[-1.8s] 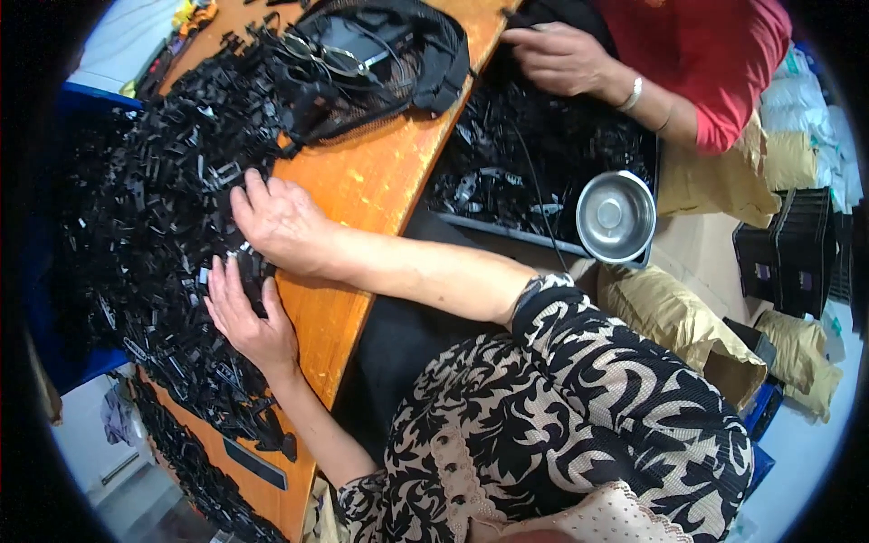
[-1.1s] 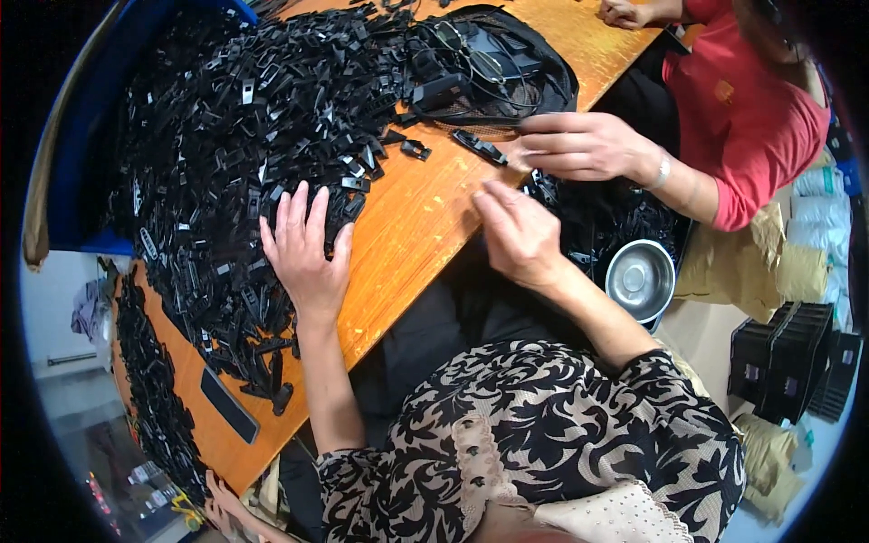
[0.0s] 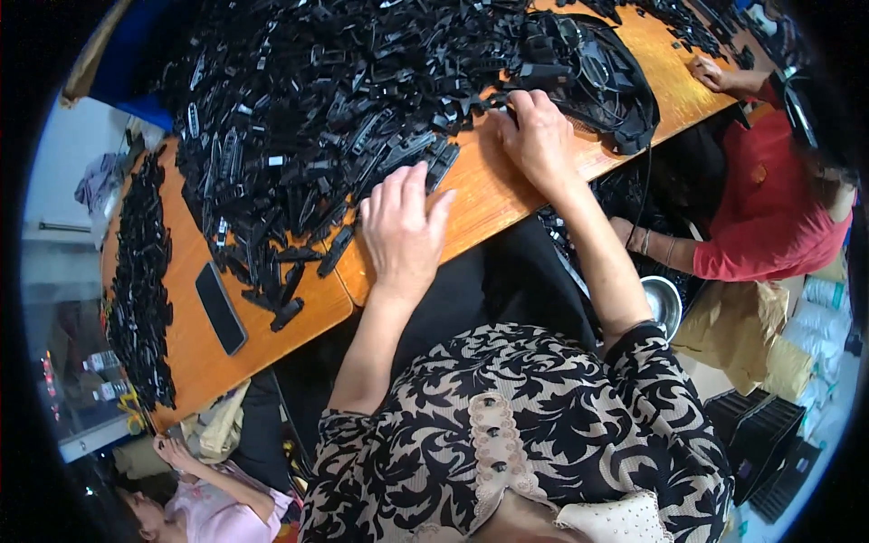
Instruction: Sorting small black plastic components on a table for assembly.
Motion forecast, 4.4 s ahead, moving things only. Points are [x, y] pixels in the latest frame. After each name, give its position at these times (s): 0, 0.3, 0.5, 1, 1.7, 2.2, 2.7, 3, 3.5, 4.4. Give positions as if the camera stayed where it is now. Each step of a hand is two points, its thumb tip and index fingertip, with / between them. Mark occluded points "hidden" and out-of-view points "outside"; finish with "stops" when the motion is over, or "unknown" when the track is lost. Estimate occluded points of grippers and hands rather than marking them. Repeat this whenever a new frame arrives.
long black plastic clip: [440, 166] [442, 187] [436, 222] [437, 229] [418, 229] [447, 192] [449, 246] [443, 247] [437, 247] [308, 399]
small black plastic cap: hidden [501, 131] [481, 177] [465, 223] hidden hidden hidden hidden hidden hidden
long black plastic clip: hidden hidden hidden hidden hidden [420, 156] [452, 195] [451, 205] [450, 215] [294, 373]
small black plastic cap: hidden hidden hidden hidden hidden [498, 126] [496, 167] [495, 166] [474, 210] hidden
left hand: [443, 194]/[425, 163] [427, 206]/[426, 185] [419, 234]/[417, 216] [421, 242]/[422, 214] [403, 246]/[403, 220] [431, 184]/[426, 158] [429, 229]/[440, 199] [428, 225]/[434, 195] [430, 227]/[434, 199] [296, 387]/[282, 377]
right hand: [497, 113]/[515, 110] [491, 139]/[489, 110] [489, 182]/[485, 163] [476, 235]/[466, 212] [472, 190]/[465, 173] [495, 132]/[499, 116] [506, 173]/[507, 157] [502, 177]/[504, 157] [483, 221]/[480, 205] [473, 119]/[475, 101]

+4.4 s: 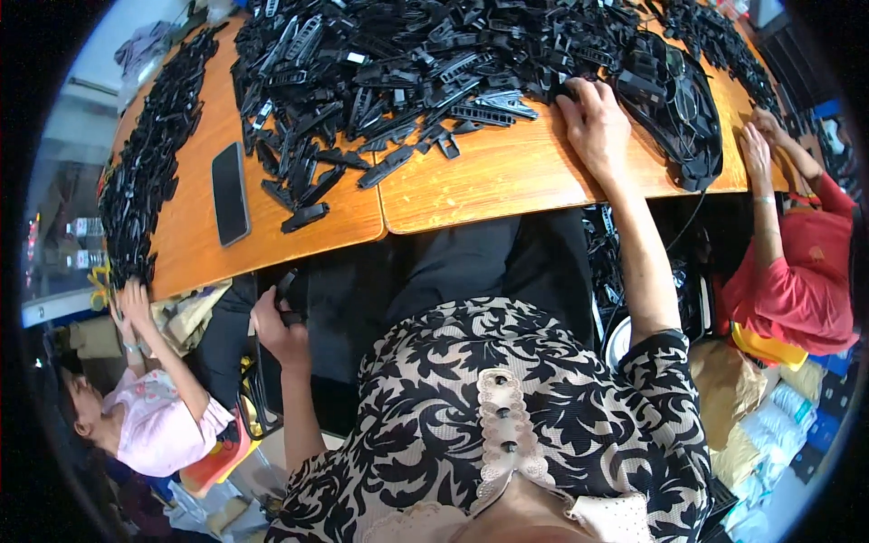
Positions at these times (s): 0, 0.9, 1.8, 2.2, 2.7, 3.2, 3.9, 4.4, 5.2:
metal-framed eyeglasses: [683, 88] [683, 88] [683, 88] [683, 88] [683, 88] [686, 69] [700, 66] [498, 176] [500, 254]
long black plastic clip: [386, 167] [413, 178] [441, 198] [444, 197] [431, 186] [403, 175] [399, 179] stops
small black plastic cap: hidden [466, 150] [469, 189] [471, 196] hidden hidden hidden hidden hidden
left hand: [282, 301]/[271, 286] [396, 190]/[400, 166] [431, 205]/[432, 185] [436, 204]/[438, 181] [419, 204]/[421, 179] [390, 188]/[389, 161] [388, 177]/[377, 150] [455, 133]/[471, 126] [409, 226]/[411, 207]
right hand: [561, 99]/[568, 85] [475, 161]/[470, 142] [477, 205]/[477, 184] [479, 210]/[474, 189] [487, 179]/[486, 164] [679, 84]/[683, 84] [701, 87]/[705, 91] [555, 206]/[553, 176] [599, 223]/[597, 203]

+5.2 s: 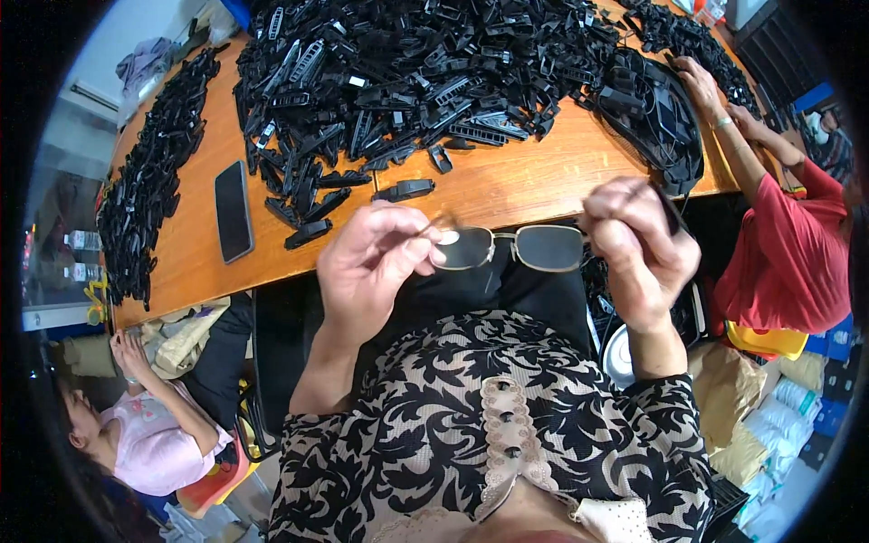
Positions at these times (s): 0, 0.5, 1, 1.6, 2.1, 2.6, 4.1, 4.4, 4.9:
metal-framed eyeglasses: [505, 247] [529, 363] [683, 489] hidden hidden hidden hidden hidden hidden
long black plastic clip: [405, 190] [405, 190] [405, 190] [405, 190] [416, 201] [374, 228] hidden hidden hidden
long black plastic clip: [308, 233] [308, 233] [308, 233] [308, 233] [308, 233] [308, 233] [385, 206] [422, 216] [423, 214]
small black plastic cap: hidden hidden hidden hidden hidden hidden [468, 194] [454, 207] [446, 209]
left hand: [415, 236]/[417, 218] [318, 411]/[272, 371] [222, 535]/[181, 507] [198, 441]/[224, 442] [416, 214]/[418, 193] [382, 235]/[376, 216] [394, 234]/[386, 222] [411, 226]/[411, 204] [414, 226]/[412, 200]
right hand: [590, 225]/[587, 207] [768, 420]/[754, 410] [801, 377]/[797, 368] [715, 207]/[698, 183] [474, 167]/[458, 141] [475, 175]/[470, 167] [474, 204]/[471, 181] [461, 216]/[456, 192] [458, 220]/[448, 199]

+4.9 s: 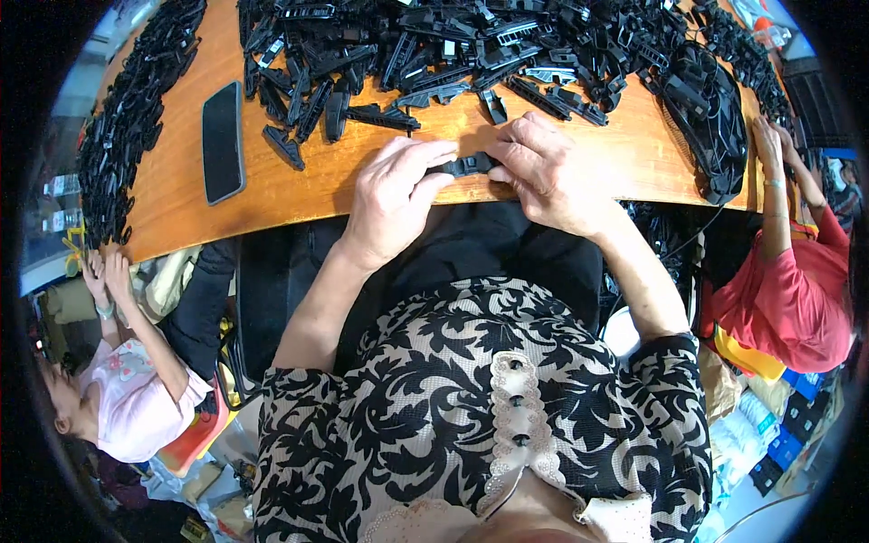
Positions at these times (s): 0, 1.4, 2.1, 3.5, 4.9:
long black plastic clip: [383, 117] [393, 123] [442, 159] [371, 207] hidden
small black plastic cap: [493, 106] [501, 130] [516, 144] hidden hidden
left hand: [444, 176]/[449, 147] [401, 129]/[379, 110] [421, 172]/[425, 144] [358, 221]/[360, 184] [445, 159]/[462, 129]
right hand: [497, 178]/[491, 153] [511, 134]/[507, 112] [512, 164]/[518, 138] [555, 155]/[542, 125] [534, 163]/[538, 137]

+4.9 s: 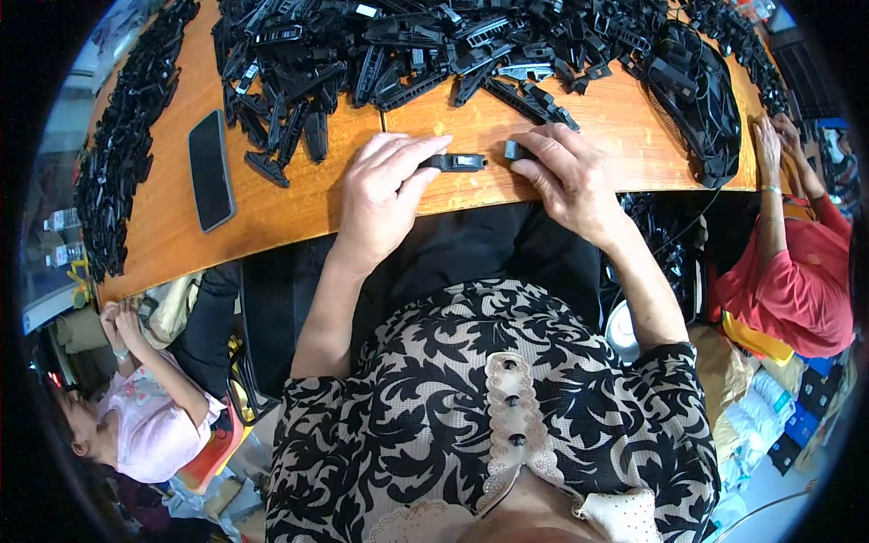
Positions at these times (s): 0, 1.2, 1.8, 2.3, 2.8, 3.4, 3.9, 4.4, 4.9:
long black plastic clip: [454, 162] [506, 130] [475, 198] [468, 177] [468, 189] [333, 269] hidden hidden hidden
long black plastic clip: hidden [524, 117] [487, 147] [509, 163] [498, 174] [346, 247] hidden hidden hidden
small black plastic cap: hidden [592, 104] [582, 126] [574, 144] [526, 178] hidden hidden hidden hidden
long black plastic clip: [516, 100] [516, 100] [516, 100] [516, 100] [516, 100] [516, 100] [542, 124] [501, 147] [498, 153]
small black plastic cap: hidden hidden hidden hidden hidden hidden [599, 100] [592, 127] [529, 158]
left hand: [428, 169]/[441, 137] [492, 114]/[507, 97] [461, 178]/[474, 156] [468, 159]/[499, 138] [474, 177]/[501, 146] [322, 272]/[331, 226] [523, 121]/[553, 105] [484, 151]/[505, 115] [490, 157]/[509, 118]
right hand: [519, 164]/[519, 138] [577, 106]/[591, 93] [576, 151]/[599, 133] [569, 158]/[578, 142] [532, 197]/[541, 184] [601, 120]/[608, 107] [599, 105]/[601, 98] [587, 138]/[593, 120] [534, 172]/[534, 152]

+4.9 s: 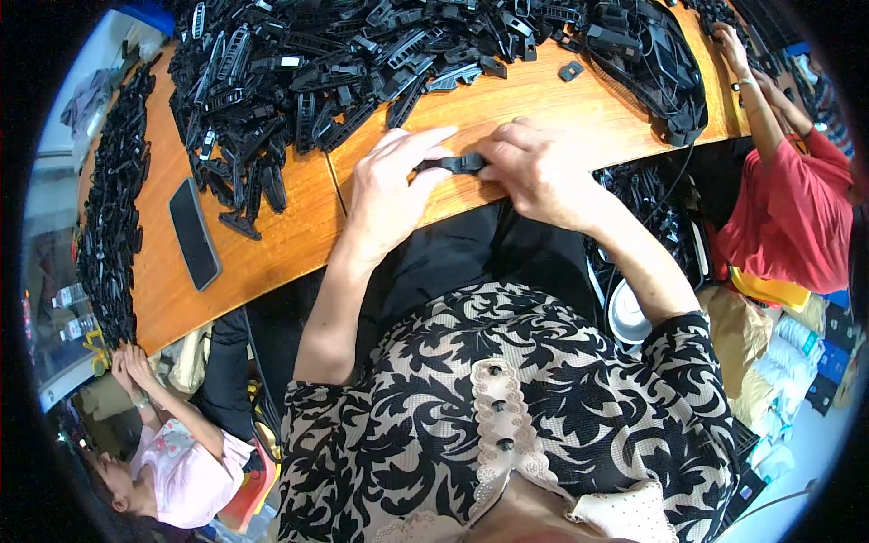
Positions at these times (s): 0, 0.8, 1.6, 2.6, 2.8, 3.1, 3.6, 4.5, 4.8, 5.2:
long black plastic clip: hidden [435, 132] [453, 170] [453, 191] [457, 192] [456, 191] [357, 259] hidden hidden hidden
small black plastic cap: [570, 71] [516, 104] [525, 125] [481, 190] [487, 189] [481, 188] hidden hidden hidden hidden
long black plastic clip: hidden [475, 124] [475, 124] [475, 124] [475, 124] [475, 124] [483, 118] [499, 160] [438, 152] [430, 170]
small black plastic cap: hidden hidden hidden hidden hidden hidden hidden [525, 97] [517, 104] [497, 109]
left hand: [439, 172]/[447, 130] [408, 160]/[423, 140] [418, 190]/[431, 163] [428, 200]/[438, 171] [429, 206]/[440, 173] [432, 202]/[443, 172] [339, 273]/[330, 249] [473, 169]/[485, 148] [422, 167]/[418, 143] [419, 183]/[421, 145]
right hand: [485, 176]/[480, 156] [524, 117]/[522, 96] [537, 109]/[559, 116] [495, 201]/[481, 173] [500, 203]/[494, 178] [496, 205]/[488, 178] [511, 139]/[510, 121] [532, 104]/[535, 92] [544, 103]/[528, 88] [507, 122]/[511, 100]

